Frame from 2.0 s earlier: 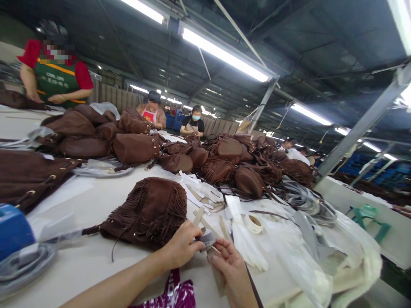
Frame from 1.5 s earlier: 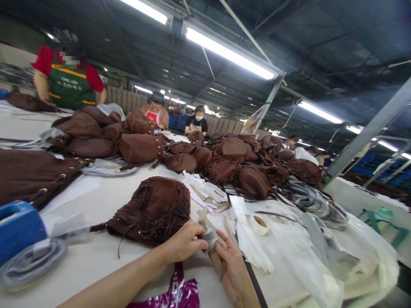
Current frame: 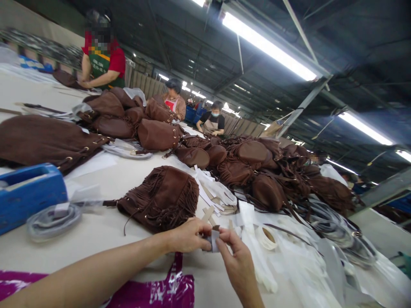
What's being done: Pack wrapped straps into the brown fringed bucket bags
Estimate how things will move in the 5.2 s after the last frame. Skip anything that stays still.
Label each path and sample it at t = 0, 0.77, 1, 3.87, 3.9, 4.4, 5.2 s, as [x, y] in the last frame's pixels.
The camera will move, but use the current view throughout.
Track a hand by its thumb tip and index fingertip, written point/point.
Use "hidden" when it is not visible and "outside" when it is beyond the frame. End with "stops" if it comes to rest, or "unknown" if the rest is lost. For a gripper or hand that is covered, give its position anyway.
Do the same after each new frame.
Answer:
small wrapped strap roll: [215, 240] [212, 242] [210, 244] [214, 231] [214, 232] [214, 229] [216, 233]
left hand: [210, 250]/[208, 247] [210, 243]/[204, 250] [209, 241]/[201, 248] [219, 235]/[216, 235] [219, 235]/[216, 235] [216, 233]/[214, 235] [215, 229]/[210, 237]
right hand: [217, 237]/[217, 243] [216, 235]/[213, 237] [219, 247]/[211, 246] unknown

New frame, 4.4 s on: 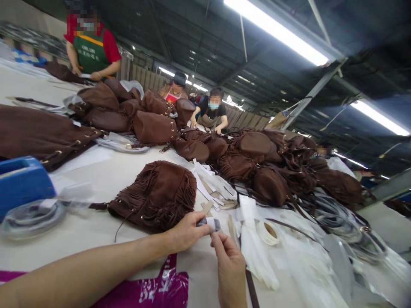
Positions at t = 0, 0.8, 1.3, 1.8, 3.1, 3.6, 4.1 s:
brown fringed bucket bag: [157, 195] [157, 195] [157, 195] [157, 195] [157, 195] [157, 195] [161, 206]
small wrapped strap roll: [210, 225] [211, 231] [214, 237] [215, 242] [208, 249] hidden hidden
left hand: [212, 229]/[209, 231] [211, 225]/[205, 233] [213, 228]/[208, 240] [213, 230]/[209, 244] [208, 236]/[207, 240] [215, 267]/[212, 256] [147, 214]/[161, 211]
right hand: [213, 234]/[211, 242] [210, 238]/[213, 240] [216, 241]/[223, 245] [217, 264]/[213, 256] [218, 250]/[217, 271] [213, 257]/[213, 261] unknown

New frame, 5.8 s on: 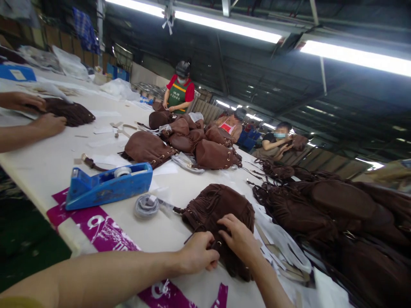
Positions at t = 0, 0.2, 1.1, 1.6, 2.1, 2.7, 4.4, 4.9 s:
brown fringed bucket bag: [221, 221] [221, 222] [228, 224] [226, 230] [222, 223] [211, 225] [209, 221] [210, 220]
left hand: [215, 260]/[216, 252] [215, 256]/[216, 256] [200, 227]/[203, 230] [216, 258]/[220, 269] [206, 257]/[209, 262] [203, 275]/[212, 286] [199, 255]/[204, 251] [202, 252]/[204, 249]
right hand: [232, 227]/[224, 218] [253, 225]/[243, 214] [232, 255]/[236, 246] [219, 272]/[210, 267] [222, 255]/[213, 231] [208, 257]/[198, 233] outside unknown

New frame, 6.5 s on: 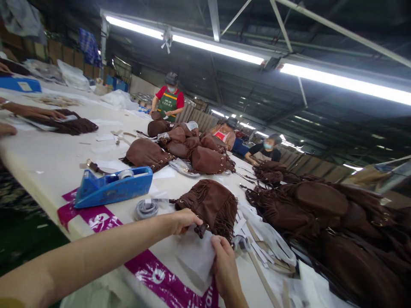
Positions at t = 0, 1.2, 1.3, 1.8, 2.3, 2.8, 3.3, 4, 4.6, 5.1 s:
translucent white wrapping sheet: [196, 254] [192, 240] [193, 241] [200, 247] [198, 249] [191, 246] [195, 241] [191, 240] [188, 246] [194, 245]
left hand: [204, 226]/[197, 225] [194, 230]/[197, 227] [193, 230]/[198, 228] [199, 235]/[199, 232] [204, 235]/[197, 231] [206, 232]/[198, 229] [197, 225]/[204, 231] [190, 231]/[203, 234] [193, 241]/[199, 237] [193, 234]/[200, 236]
right hand: [212, 238]/[211, 244] [197, 231]/[199, 234] [197, 231]/[199, 235] [201, 231]/[203, 234] [197, 243]/[200, 229] [195, 237]/[205, 225] [201, 235]/[207, 224] [196, 238]/[199, 242] [196, 237]/[199, 245] [199, 234]/[199, 244]

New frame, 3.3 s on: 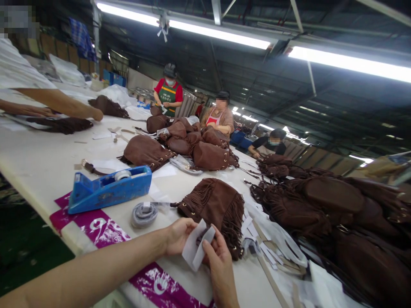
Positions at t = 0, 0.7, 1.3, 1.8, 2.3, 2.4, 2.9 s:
translucent white wrapping sheet: [198, 245] [194, 245] [190, 251] [197, 251] [200, 255] [198, 254] [201, 240]
left hand: [200, 228]/[207, 234] [192, 237]/[206, 239] [196, 246]/[202, 241] [196, 240]/[203, 241] [207, 240]/[204, 243] [207, 240]/[203, 243] [204, 234]/[199, 238]
right hand: [205, 239]/[211, 225] [200, 242]/[202, 246] [199, 241]/[202, 249] [202, 238]/[202, 248] [200, 244]/[199, 245] [200, 246]/[198, 244] [203, 240]/[202, 241]

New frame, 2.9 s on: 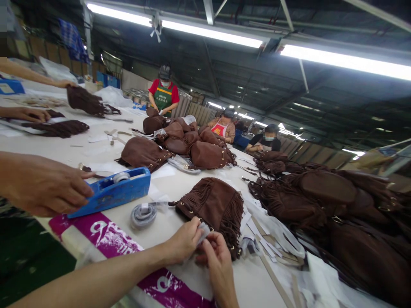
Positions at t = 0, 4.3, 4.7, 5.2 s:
left hand: [204, 231]/[200, 235] [206, 242]/[203, 239] [206, 243]/[205, 239] [210, 243]/[205, 239]
right hand: [204, 237]/[203, 238] [228, 255]/[229, 268] [210, 240]/[213, 251] [212, 239]/[208, 238]

